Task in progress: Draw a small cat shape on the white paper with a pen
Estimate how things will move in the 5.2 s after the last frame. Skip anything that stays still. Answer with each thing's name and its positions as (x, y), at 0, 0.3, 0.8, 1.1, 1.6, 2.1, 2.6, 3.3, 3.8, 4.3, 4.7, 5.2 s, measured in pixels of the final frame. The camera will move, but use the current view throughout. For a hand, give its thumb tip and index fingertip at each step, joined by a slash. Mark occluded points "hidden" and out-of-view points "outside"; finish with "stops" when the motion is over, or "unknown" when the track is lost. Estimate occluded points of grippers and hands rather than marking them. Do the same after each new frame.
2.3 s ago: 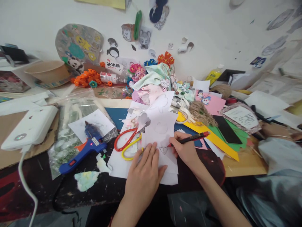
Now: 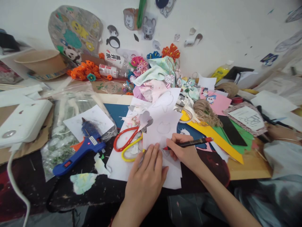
black pen with red ends: (190, 143) (189, 143) (194, 143) (199, 144) (197, 145) (196, 145) (197, 145) (197, 146) (196, 148) (195, 148) (195, 143) (195, 142)
right hand: (165, 141)/(173, 151) (165, 142)/(173, 151) (172, 141)/(179, 151) (176, 139)/(182, 149) (174, 142)/(180, 152) (173, 142)/(179, 153) (173, 142)/(180, 152) (174, 144)/(181, 154) (172, 144)/(179, 155) (170, 135)/(174, 136) (170, 135)/(176, 146) (170, 134)/(176, 145)

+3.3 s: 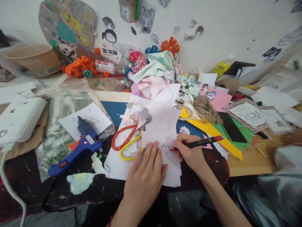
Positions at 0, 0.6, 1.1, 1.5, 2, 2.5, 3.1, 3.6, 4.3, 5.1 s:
right hand: (173, 141)/(180, 152) (172, 142)/(178, 153) (170, 133)/(174, 134) (169, 132)/(176, 144) (169, 132)/(176, 143) (169, 132)/(175, 143) (170, 132)/(176, 143) (169, 133)/(175, 144) (169, 133)/(176, 145) (172, 135)/(177, 145)

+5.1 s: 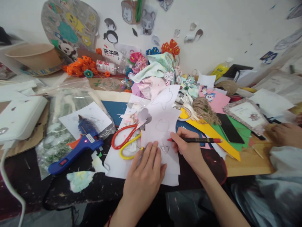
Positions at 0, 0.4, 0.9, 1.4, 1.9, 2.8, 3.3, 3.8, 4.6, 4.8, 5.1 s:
black pen with red ends: (195, 140) (195, 140) (192, 140) (191, 141) (191, 141) (188, 143) (188, 143) (188, 145) (194, 141) stops
right hand: (171, 135)/(176, 144) (172, 135)/(176, 144) (168, 133)/(175, 144) (168, 133)/(174, 143) (168, 133)/(175, 144) (163, 137)/(171, 147) (164, 137)/(171, 146) (162, 140)/(171, 150) (170, 131)/(175, 143) stops

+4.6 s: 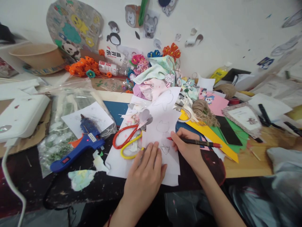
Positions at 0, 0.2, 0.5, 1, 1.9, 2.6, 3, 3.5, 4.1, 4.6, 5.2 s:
right hand: (171, 132)/(175, 143) (170, 133)/(175, 144) (170, 132)/(175, 143) (170, 133)/(176, 144) (172, 134)/(178, 145) (172, 132)/(178, 144) (175, 134)/(180, 146) stops

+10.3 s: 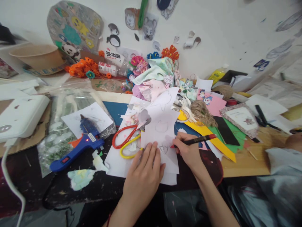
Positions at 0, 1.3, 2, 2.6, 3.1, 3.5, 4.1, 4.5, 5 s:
black pen with red ends: (193, 141) (196, 148) (199, 149) (205, 153) (198, 155) (198, 154) (199, 155) (198, 156) (204, 158)
right hand: (174, 140)/(179, 149) (173, 141)/(177, 152) (175, 141)/(179, 153) (177, 140)/(181, 154) (174, 142)/(177, 156) (173, 143)/(176, 157) (173, 144)/(177, 158) (173, 145)/(176, 159) (177, 144)/(182, 158)

